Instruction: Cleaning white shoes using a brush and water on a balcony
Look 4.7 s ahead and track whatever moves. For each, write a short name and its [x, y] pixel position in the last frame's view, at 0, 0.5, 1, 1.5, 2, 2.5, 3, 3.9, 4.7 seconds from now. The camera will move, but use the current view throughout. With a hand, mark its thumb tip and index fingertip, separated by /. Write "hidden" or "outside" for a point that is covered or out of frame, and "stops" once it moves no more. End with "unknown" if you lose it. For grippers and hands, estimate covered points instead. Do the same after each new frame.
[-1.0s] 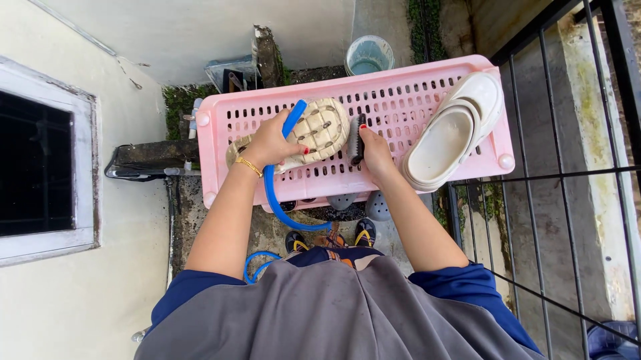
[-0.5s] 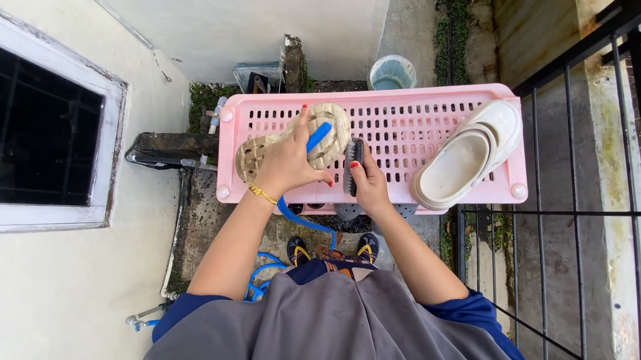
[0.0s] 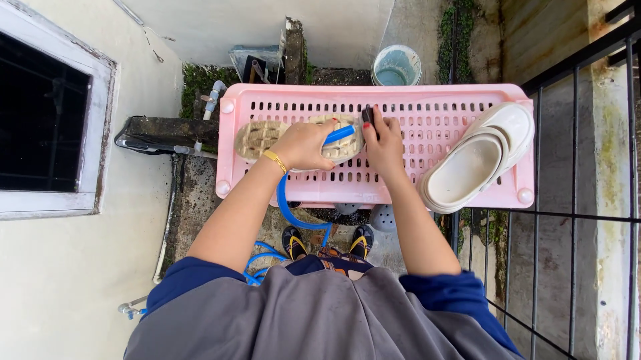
white clog with dirty beige sole: [295, 140] [298, 133] [297, 133] [292, 138] [292, 135] [314, 135] [316, 134] [306, 143] [309, 137]
black scrub brush: [368, 120] [369, 116] [365, 121] [357, 122] [357, 110] [324, 181] [382, 140] [386, 155] [368, 148]
blue water hose: [282, 198] [283, 189] [284, 183] [282, 206] [289, 240] [275, 244] [263, 219] [279, 232] [280, 218]
left hand: [333, 170]/[334, 131] [335, 156]/[338, 125] [337, 153]/[334, 126] [334, 167]/[337, 131] [334, 167]/[311, 145] [302, 184]/[277, 143] [273, 156]/[263, 139] [319, 163]/[328, 118] [338, 154]/[337, 112]
right hand: [366, 126]/[375, 109] [369, 117]/[377, 108] [364, 124]/[372, 121] [358, 129]/[366, 114] [345, 124]/[357, 94] [318, 195]/[320, 158] [370, 130]/[386, 114] [372, 162]/[403, 126] [363, 151]/[375, 133]

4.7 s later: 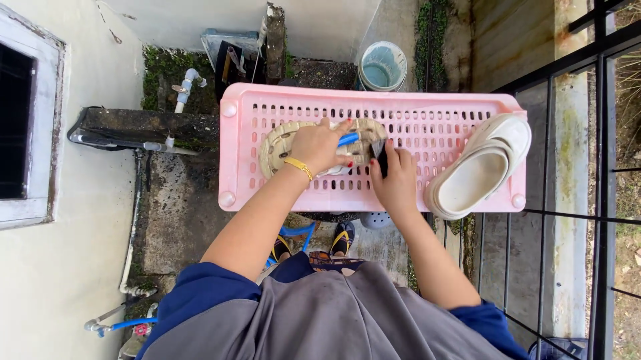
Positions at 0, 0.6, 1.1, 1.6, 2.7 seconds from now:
white clog with dirty beige sole: [322, 147] [318, 145] [321, 145] [312, 146] [306, 147]
black scrub brush: [380, 157] [380, 123] [391, 124] [363, 112] [355, 118]
blue water hose: [293, 231] [294, 226] [289, 230] [289, 228] [281, 218]
left hand: [354, 165]/[351, 122] [353, 168]/[351, 123] [350, 165]/[348, 119] [349, 163]/[328, 129] [340, 153]/[326, 128]
right hand: [374, 160]/[387, 143] [375, 124]/[388, 114] [388, 125]/[400, 115] [360, 115]/[372, 100] [353, 124]/[363, 104]

